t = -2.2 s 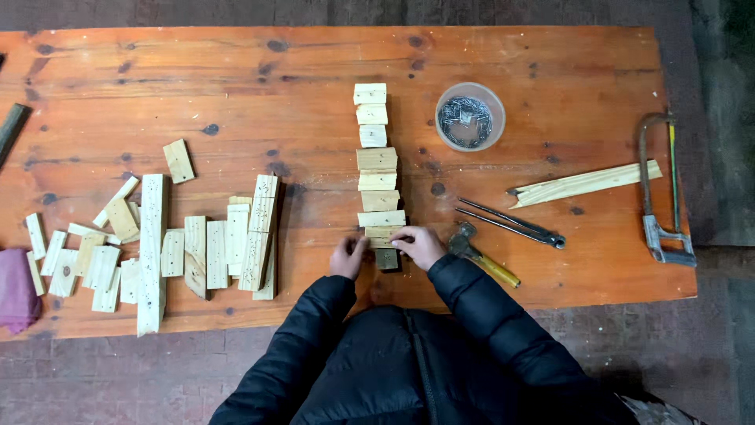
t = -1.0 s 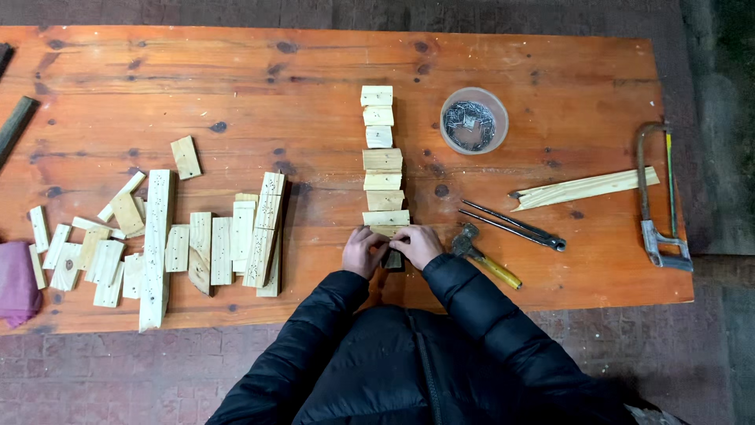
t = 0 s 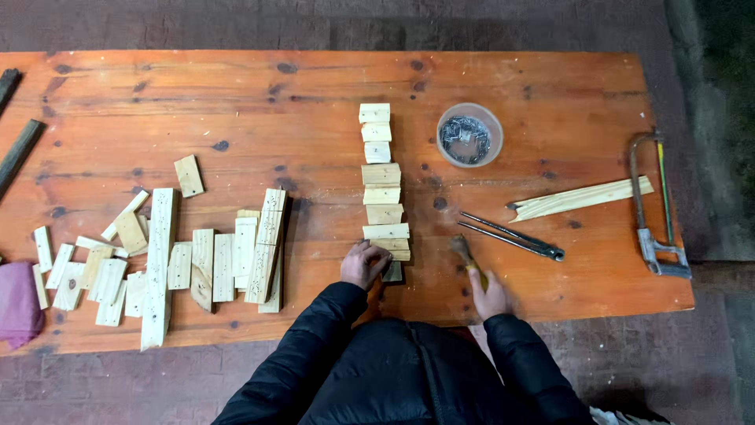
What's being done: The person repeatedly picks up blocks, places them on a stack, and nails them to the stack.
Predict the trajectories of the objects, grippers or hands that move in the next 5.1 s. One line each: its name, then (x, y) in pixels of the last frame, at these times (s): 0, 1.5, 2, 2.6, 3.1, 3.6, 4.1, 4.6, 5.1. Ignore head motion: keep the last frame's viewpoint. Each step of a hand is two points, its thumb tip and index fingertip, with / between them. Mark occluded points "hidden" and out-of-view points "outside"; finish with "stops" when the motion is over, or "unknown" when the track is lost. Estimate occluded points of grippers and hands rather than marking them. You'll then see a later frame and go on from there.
yellow-handled hammer: (470, 262) (418, 261) (414, 265) (414, 265) (459, 266) (465, 277) (456, 261) stops
left hand: (389, 255)/(386, 257) (375, 253)/(368, 258) (376, 254)/(370, 262) (377, 253)/(369, 263) (378, 251)/(376, 257) (347, 253)/(354, 255) (237, 237)/(242, 229) (200, 203)/(193, 192) (211, 191)/(184, 174)
right hand: (469, 273)/(483, 271) (422, 269)/(428, 282) (421, 275)/(429, 278) (418, 274)/(420, 281) (460, 277)/(460, 285) (464, 291)/(481, 287) (455, 274)/(471, 276) stops

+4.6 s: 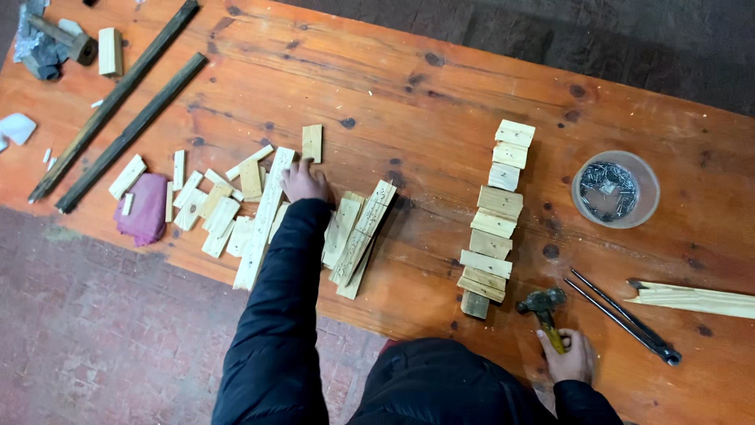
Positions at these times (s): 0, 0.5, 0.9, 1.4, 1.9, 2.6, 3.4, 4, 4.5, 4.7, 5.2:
small tan wooden block: (311, 143) (322, 146) (332, 150) (455, 281) (471, 312) (474, 302) (475, 301) (479, 293) stops
left hand: (316, 175)/(312, 162) (325, 163)/(308, 140) (334, 158)/(329, 155) (443, 285)/(445, 276) (461, 302)/(455, 305) (460, 290)/(455, 290) (462, 292)/(456, 292) (465, 281)/(459, 282) (438, 272)/(442, 277) (427, 277)/(436, 279) (431, 276)/(437, 277)
right hand: (539, 333)/(559, 335) (539, 332)/(558, 335) (536, 330)/(555, 334) (543, 304)/(543, 304) (491, 320)/(494, 314) (491, 311)/(494, 307) (491, 308)/(490, 308) (494, 297)/(496, 298) (512, 314)/(510, 314) (551, 284)/(555, 280) (604, 197)/(606, 194)

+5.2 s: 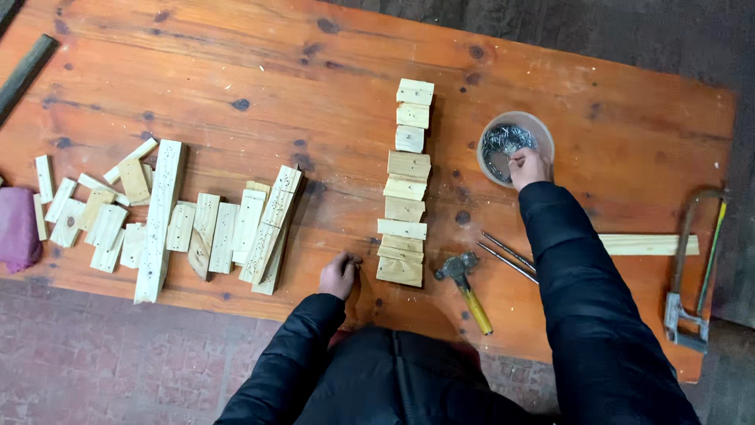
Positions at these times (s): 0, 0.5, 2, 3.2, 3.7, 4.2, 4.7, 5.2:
yellow-handled hammer: (466, 292) (466, 292) (466, 292) (466, 292) (457, 283) (468, 289) (421, 296) (421, 297)
small steel nail: hidden (501, 148) (406, 264) (399, 268) stops
left hand: (351, 262)/(356, 262) (351, 263)/(357, 261) (395, 272)/(395, 268) stops
right hand: (510, 161)/(511, 158) (505, 149)/(507, 145) (411, 265)/(409, 261) (401, 270)/(405, 264) (456, 275)/(462, 272) (465, 300)/(479, 293) (420, 305)/(431, 309) (420, 304)/(430, 313)

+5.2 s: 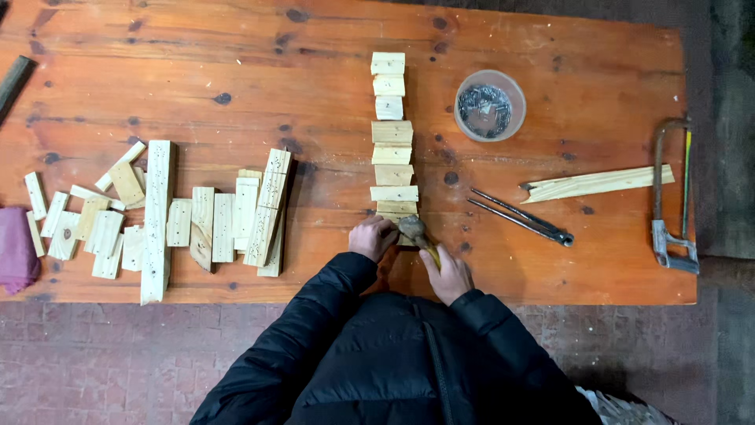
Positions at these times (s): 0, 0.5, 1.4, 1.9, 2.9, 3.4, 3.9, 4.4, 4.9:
yellow-handled hammer: (423, 243) (434, 239) (428, 241) (421, 241) (427, 239) (441, 234) (469, 242) (485, 255) (439, 240)
right hand: (423, 252)/(434, 261) (434, 247)/(440, 257) (429, 247)/(437, 262) (424, 250)/(431, 260) (429, 248)/(434, 256) (441, 245)/(443, 244) (465, 254)/(472, 260) (480, 265)/(495, 263) (442, 250)/(441, 262)

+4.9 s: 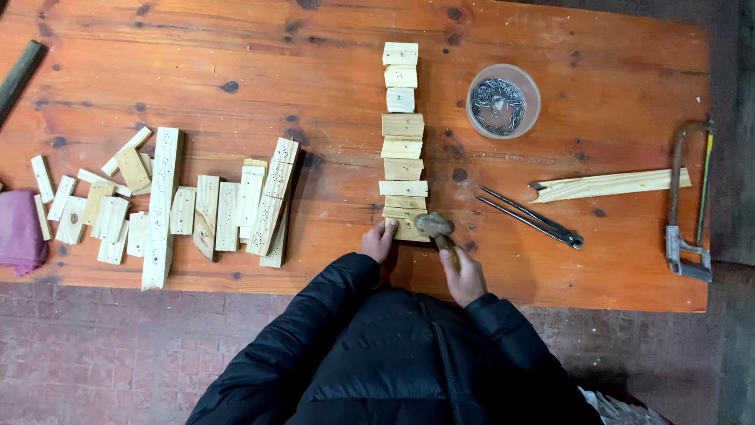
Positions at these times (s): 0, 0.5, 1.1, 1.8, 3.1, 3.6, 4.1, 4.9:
yellow-handled hammer: (442, 240) (431, 241) (481, 247) (477, 233) stops
small steel nail: hidden hidden hidden hidden hidden (496, 106) (444, 203) (406, 232)
left hand: (397, 221)/(396, 225) (394, 222)/(393, 221) (397, 221)/(391, 230) (398, 230)/(389, 231) (373, 228)/(379, 236) (374, 229)/(379, 237) (383, 227)/(383, 231) (393, 231)/(381, 222)
right hand: (445, 250)/(444, 261) (434, 249)/(440, 252) (474, 260)/(489, 260) (475, 246)/(491, 241) (492, 108)/(493, 107) (495, 109)/(503, 106) (450, 202)/(449, 196) (415, 231)/(414, 227)

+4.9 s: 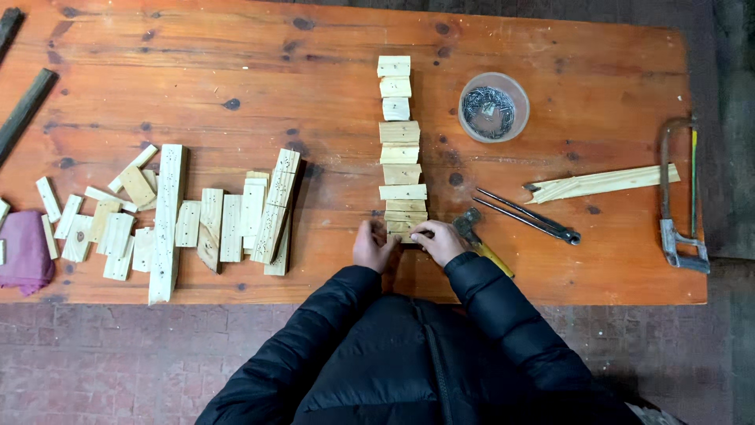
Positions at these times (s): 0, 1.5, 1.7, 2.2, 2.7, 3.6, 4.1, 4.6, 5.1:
yellow-handled hammer: (478, 243) (474, 238) (466, 245) (428, 255) (448, 252) (457, 245) (451, 247) (467, 244) (470, 254)
left hand: (394, 235)/(382, 227) (408, 239)/(406, 237) (406, 238)/(404, 237) (404, 240)/(399, 239) (405, 240)/(402, 238) (406, 236)/(403, 237) (408, 237)/(405, 237) (359, 220)/(364, 229) (401, 230)/(398, 229)
right hand: (415, 234)/(414, 230) (479, 257)/(493, 249) (466, 257)/(482, 259) (430, 270)/(442, 278) (445, 267)/(453, 282) (458, 260)/(458, 277) (453, 260)/(453, 277) (466, 257)/(465, 274) (470, 265)/(468, 283)

